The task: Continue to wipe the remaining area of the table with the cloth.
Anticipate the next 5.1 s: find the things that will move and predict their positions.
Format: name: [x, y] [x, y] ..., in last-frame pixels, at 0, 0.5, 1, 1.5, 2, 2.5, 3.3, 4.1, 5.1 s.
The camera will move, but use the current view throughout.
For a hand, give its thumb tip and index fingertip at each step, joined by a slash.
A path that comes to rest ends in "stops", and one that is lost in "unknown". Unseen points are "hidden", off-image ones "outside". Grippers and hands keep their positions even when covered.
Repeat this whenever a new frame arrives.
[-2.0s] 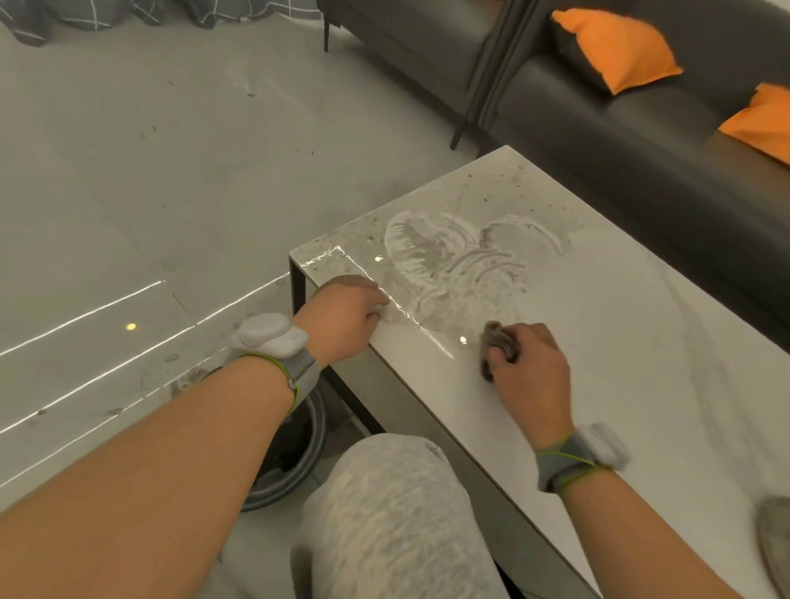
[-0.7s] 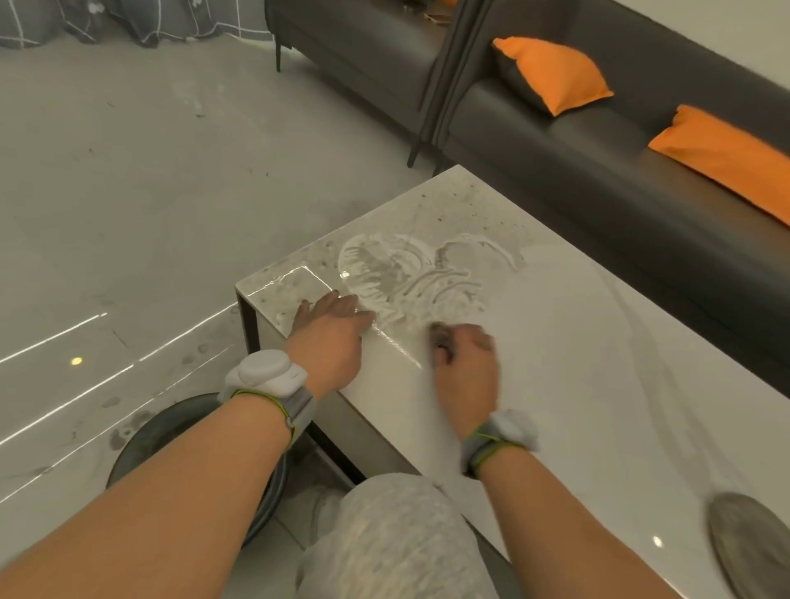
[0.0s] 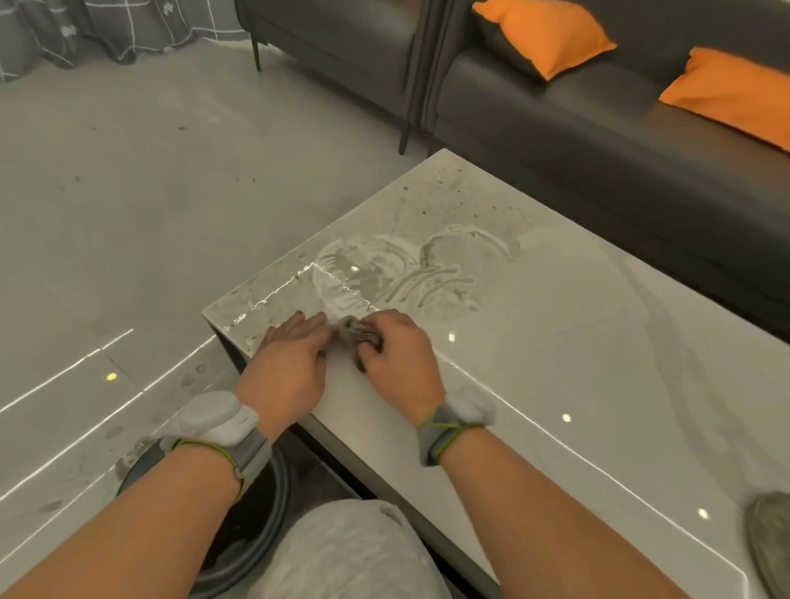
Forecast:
small gray cloth: [358, 335] [370, 322] [413, 297] [460, 276] [495, 264] [530, 258] [436, 246] [530, 224] [518, 213]
left hand: [319, 351]/[335, 322] [331, 341]/[344, 311] [350, 320]/[366, 289] [367, 313]/[375, 287] [378, 301]/[381, 271] [392, 287]/[387, 269] [401, 281]/[394, 257] [413, 277]/[402, 251] [421, 264]/[415, 239]
right hand: [364, 344]/[362, 326] [385, 340]/[381, 321] [423, 312]/[421, 297] [472, 291]/[471, 278] [505, 279]/[507, 269] [539, 268]/[539, 259] [446, 252]/[443, 239] [535, 236]/[533, 227] [528, 216]/[528, 215]

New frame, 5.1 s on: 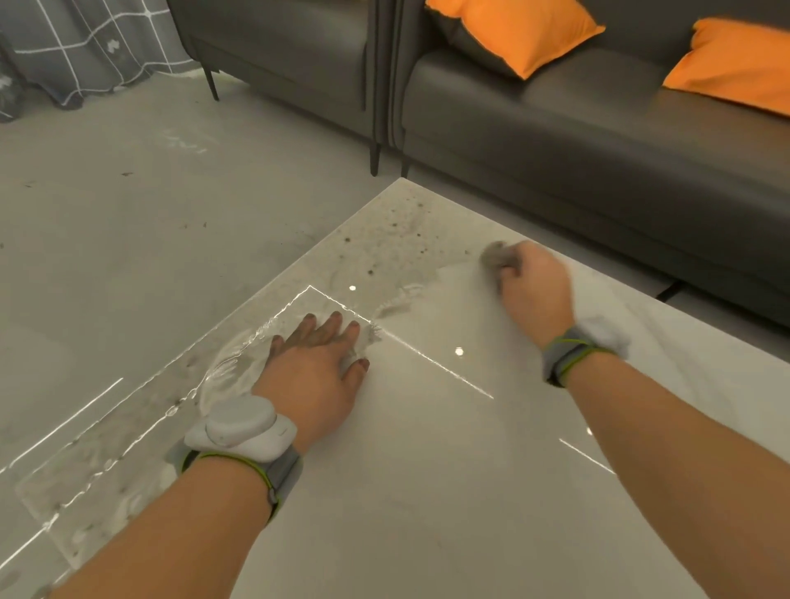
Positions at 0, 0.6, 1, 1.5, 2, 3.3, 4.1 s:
small gray cloth: [497, 258] [553, 240] [469, 232] [473, 217] [454, 214] [270, 474] outside
left hand: [361, 353]/[355, 313] [359, 347]/[360, 304] [360, 348]/[358, 304] [362, 349]/[360, 304] [362, 348]/[359, 303] [78, 508]/[130, 455] [37, 522]/[106, 456]
right hand: [510, 263]/[511, 259] [564, 242]/[570, 241] [481, 234]/[476, 228] [483, 220]/[481, 216] [464, 215]/[459, 208] [279, 484]/[278, 463] outside/[42, 578]

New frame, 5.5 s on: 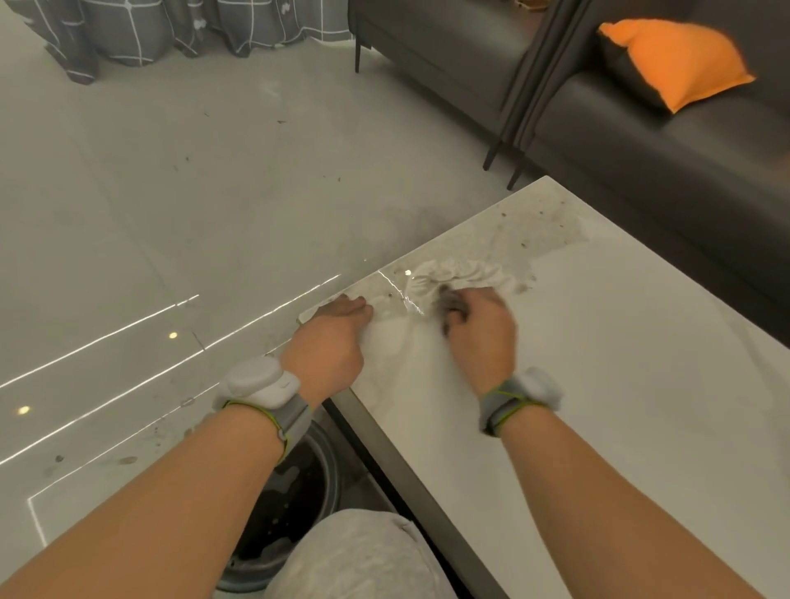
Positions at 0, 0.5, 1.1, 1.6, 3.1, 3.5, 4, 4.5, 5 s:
small gray cloth: [451, 304] [489, 288] [490, 276] [522, 262] [606, 229] [578, 221] [594, 207] [573, 187] [536, 170]
left hand: [348, 332]/[369, 296] [359, 331]/[373, 297] [394, 308]/[407, 281] [422, 297]/[427, 269] [469, 280]/[457, 249] [480, 270]/[468, 244] [484, 265]/[473, 240] [485, 263]/[479, 235] [484, 262]/[482, 234]
right hand: [460, 314]/[455, 298] [499, 300]/[496, 290] [503, 287]/[497, 275] [532, 270]/[526, 260] [609, 231]/[611, 236] [585, 227]/[579, 218] [600, 213]/[598, 206] [580, 189]/[576, 192] [540, 172]/[538, 173]

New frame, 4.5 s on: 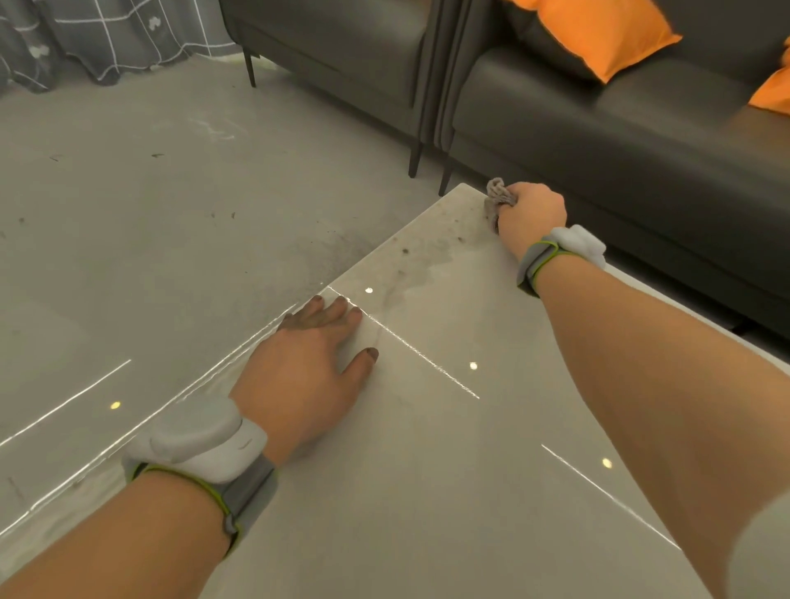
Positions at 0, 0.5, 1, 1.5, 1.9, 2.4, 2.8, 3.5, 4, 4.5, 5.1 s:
small gray cloth: [497, 196] [444, 180] [492, 215] [500, 205] [479, 199] [455, 215] [443, 236] [364, 267] [357, 254] [297, 364] [183, 439]
left hand: [372, 343]/[363, 295] [368, 343]/[365, 293] [372, 338]/[366, 294] [369, 336]/[364, 292] [369, 336]/[364, 293] [370, 335]/[363, 293] [336, 370]/[329, 318] [253, 446]/[253, 377] [250, 444]/[252, 376] [168, 556]/[180, 456] outside/[122, 509]
right hand: [506, 199]/[502, 202] [449, 182]/[448, 182] [505, 222]/[498, 212] [504, 201]/[504, 209] [484, 200]/[482, 198] [469, 216]/[460, 212] [459, 246]/[444, 239] [383, 281]/[359, 264] [377, 267]/[352, 250] [318, 382]/[291, 354] [197, 462]/[158, 434]

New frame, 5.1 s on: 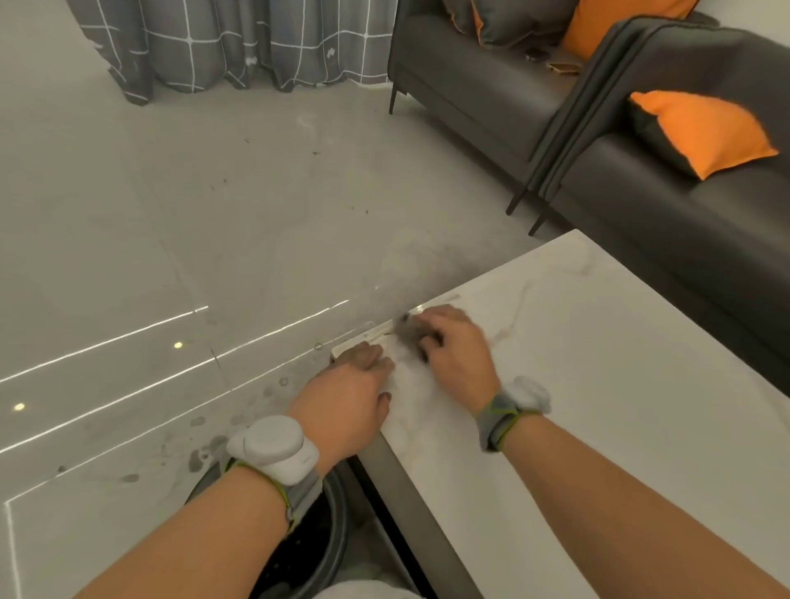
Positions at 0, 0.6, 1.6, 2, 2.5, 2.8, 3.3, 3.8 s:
small gray cloth: [415, 331] [380, 324] [382, 419] [395, 341] [459, 363] [446, 358] [360, 388] [427, 468]
left hand: [390, 388]/[393, 352] [380, 392]/[394, 351] [363, 412]/[360, 396] [349, 386]/[362, 369] [352, 383]/[366, 367] [342, 382]/[359, 363] [350, 401]/[348, 383] [412, 475]/[408, 445]
right hand: [428, 342]/[409, 323] [393, 336]/[376, 315] [415, 416]/[383, 407] [417, 355]/[398, 334] [483, 340]/[479, 314] [451, 366]/[452, 340] [367, 399]/[357, 365] [426, 462]/[418, 436]

